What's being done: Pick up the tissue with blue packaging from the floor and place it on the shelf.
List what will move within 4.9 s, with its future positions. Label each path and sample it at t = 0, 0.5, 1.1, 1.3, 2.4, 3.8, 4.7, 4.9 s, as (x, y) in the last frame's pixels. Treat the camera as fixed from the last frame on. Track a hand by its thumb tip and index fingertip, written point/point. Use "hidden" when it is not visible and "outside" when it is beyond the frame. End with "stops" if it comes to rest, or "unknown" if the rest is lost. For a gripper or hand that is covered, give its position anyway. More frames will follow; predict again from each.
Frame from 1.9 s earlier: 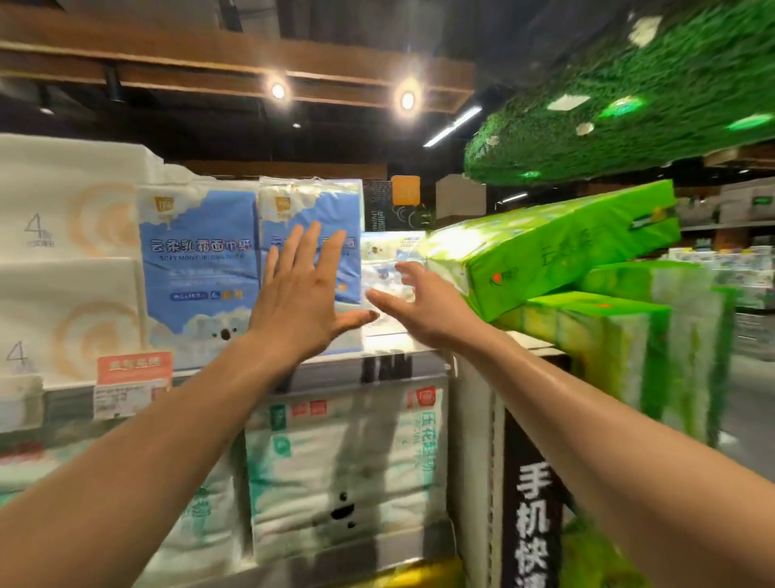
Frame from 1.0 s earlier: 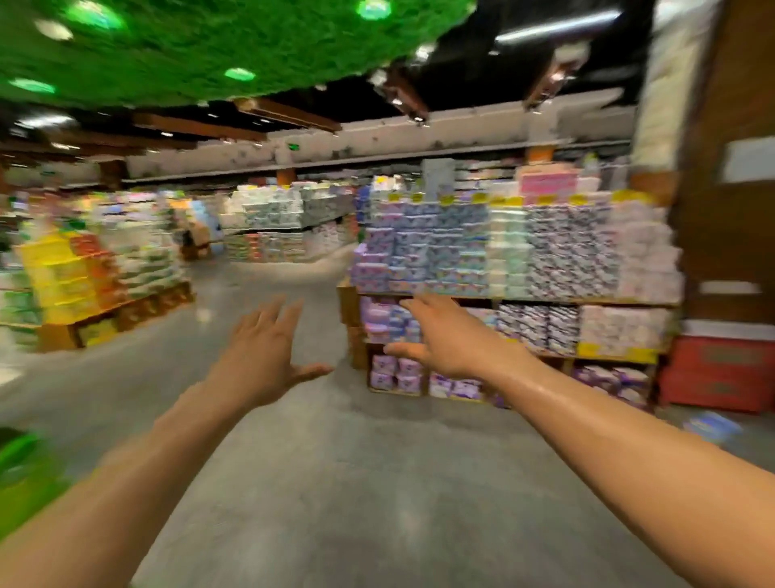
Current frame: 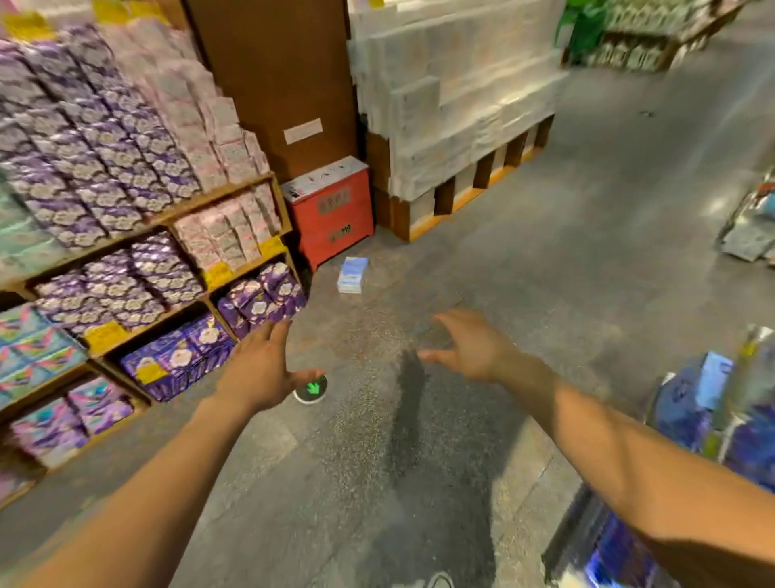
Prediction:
light blue koala tissue pack: (352, 275) (352, 275) (352, 275) (352, 275) (353, 274) (285, 131) outside hidden
left hand: (323, 371)/(286, 318) (323, 243)/(303, 227) (334, 177)/(321, 167) (339, 179)/(329, 171) (351, 266)/(351, 268) (275, 119)/(260, 126) outside unknown
right hand: (417, 354)/(430, 316) (377, 247)/(394, 236) (368, 177)/(379, 176) (368, 174)/(377, 172) (355, 264)/(358, 269) (281, 123)/(273, 119) outside unknown

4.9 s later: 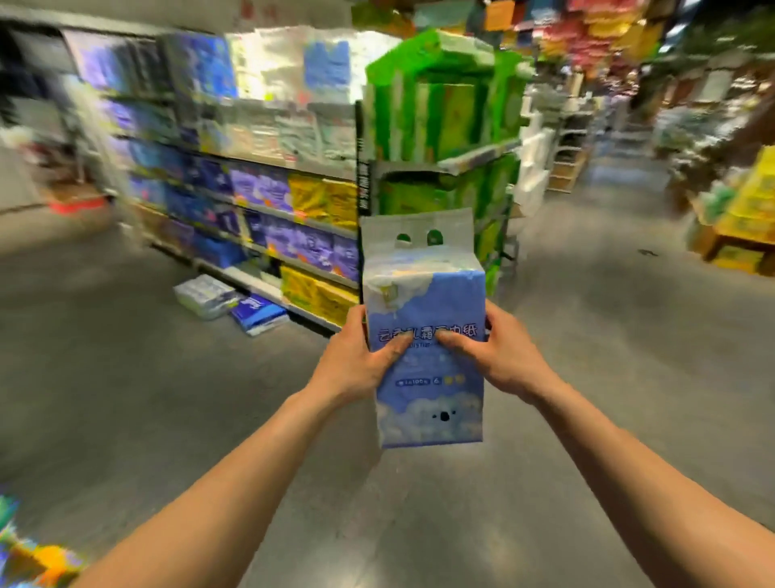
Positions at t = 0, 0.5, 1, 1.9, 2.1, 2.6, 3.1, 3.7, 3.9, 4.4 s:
light blue koala tissue pack: (426, 349) (290, 220) (297, 157) (316, 69) (330, 61) (342, 56) (348, 69) (337, 67) (337, 67) hidden
left hand: (410, 334)/(384, 315) (276, 204)/(263, 198) (287, 142)/(279, 139) (312, 60)/(314, 58) (326, 52)/(330, 55) (343, 47)/(345, 53) (350, 59)/(345, 38) (329, 71)/(329, 46) (297, 84)/(302, 67) (233, 124)/(234, 108)
right hand: (436, 332)/(445, 307) (290, 204)/(296, 192) (296, 144)/(302, 139) (320, 70)/(322, 62) (334, 65)/(337, 53) (348, 56)/(353, 51) (355, 73)/(364, 63) (337, 66)/(352, 52) (307, 86)/(321, 71) (241, 127)/(255, 118)

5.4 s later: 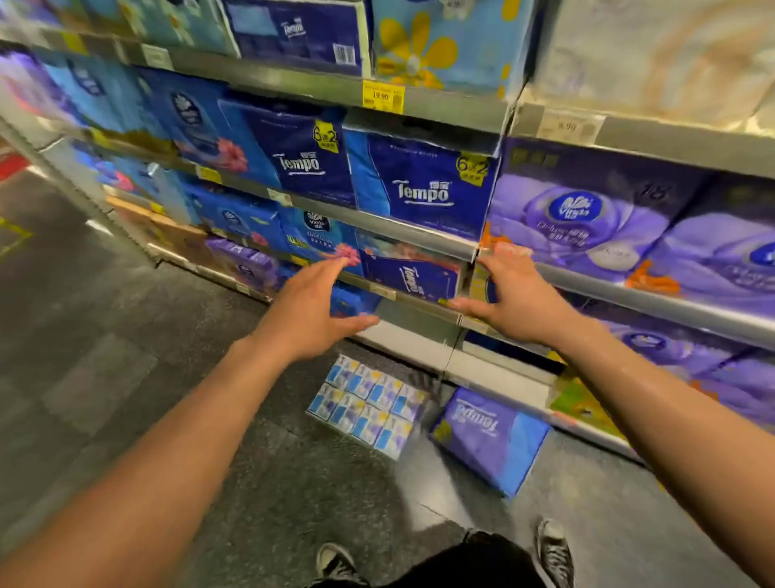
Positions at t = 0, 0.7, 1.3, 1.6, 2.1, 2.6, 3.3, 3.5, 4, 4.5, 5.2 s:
light blue floral Tempo Mini tissue multipack: (366, 406) (366, 406) (366, 406) (365, 406) (370, 397) (367, 391) (375, 392) (376, 393) (372, 385) (387, 345) (410, 335)
left hand: (376, 317)/(347, 253) (333, 324)/(327, 296) (347, 382)/(345, 358) (339, 397)/(335, 369) (337, 392)/(329, 388) (337, 366)/(331, 349) (340, 372)/(336, 372) (337, 375)/(336, 370) (327, 376)/(334, 363) (332, 347)/(333, 322) (357, 328)/(358, 307)
right hand: (445, 298)/(468, 268) (384, 334)/(411, 329) (373, 396)/(409, 396) (382, 421)/(419, 429) (387, 419)/(391, 428) (399, 382)/(412, 393) (400, 401)/(416, 407) (400, 404)/(409, 406) (388, 399)/(404, 402) (406, 379)/(417, 366) (433, 363)/(442, 354)

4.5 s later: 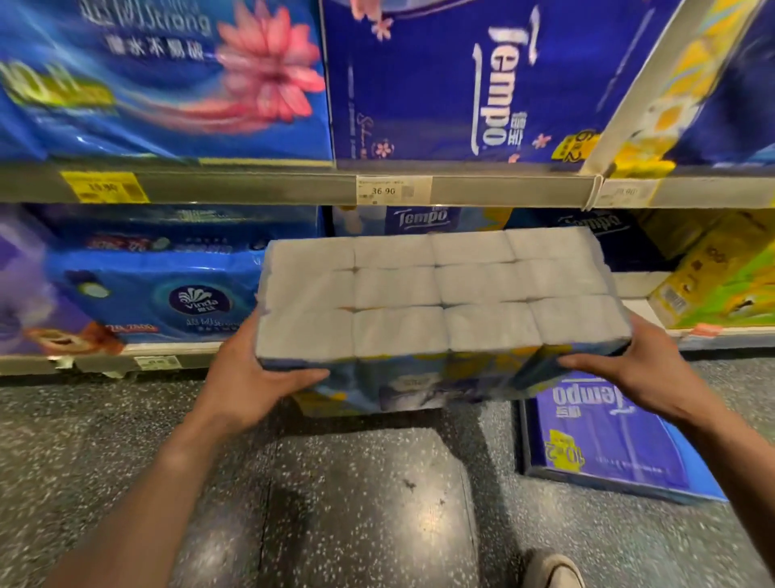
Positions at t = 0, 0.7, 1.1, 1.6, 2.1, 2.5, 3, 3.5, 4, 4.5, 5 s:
light blue floral Tempo Mini tissue multipack: (438, 321) (464, 284) (442, 278) (423, 281) stops
dark blue Tempo tissue multipack: (618, 436) (618, 436) (618, 436) (618, 436) (618, 436) (618, 436) (618, 436) (618, 436) (626, 450) (632, 457) (655, 416)
left hand: (326, 381)/(293, 311) (366, 302)/(340, 251) (356, 288)/(335, 245) (358, 270)/(311, 239) (346, 306)/(284, 266) (516, 269)/(430, 209) outside/(669, 265) (591, 396)/(531, 374) (596, 451)/(562, 439) (586, 403)/(565, 405) (613, 388)/(588, 370)
right hand: (562, 368)/(569, 324) (573, 307)/(587, 278) (535, 291)/(546, 259) (510, 269)/(520, 265) (537, 302)/(579, 252) (727, 313)/(742, 231) outside (697, 413)/(719, 396) (687, 442)/(680, 448) (667, 410)/(667, 420) (713, 394)/(716, 377)

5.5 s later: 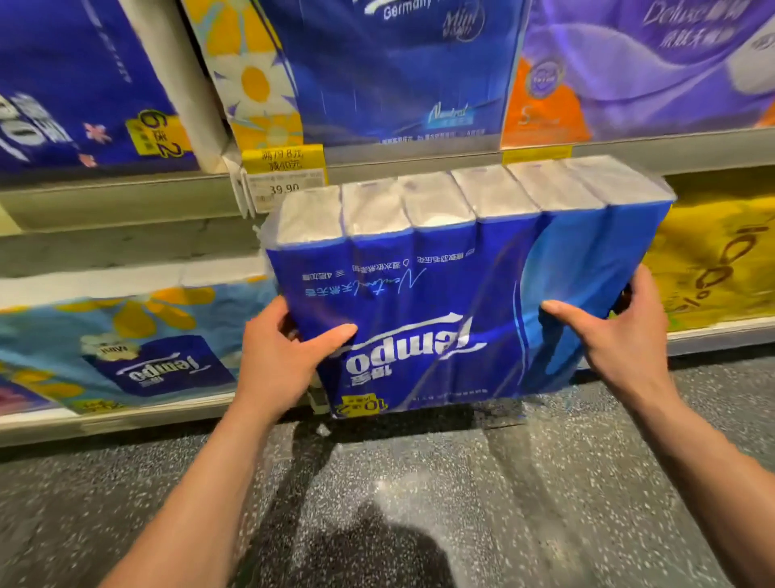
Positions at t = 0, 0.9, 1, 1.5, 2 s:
dark blue Tempo tissue multipack: (460, 297) (430, 285) (429, 287) (412, 290) (416, 284)
left hand: (351, 334)/(331, 301) (331, 324)/(307, 308) (327, 327)/(302, 311) (329, 304)/(306, 298) (341, 343)/(283, 291)
right hand: (543, 304)/(591, 267) (502, 304)/(550, 268) (499, 308)/(548, 269) (507, 264)/(522, 261) (506, 281)/(558, 246)

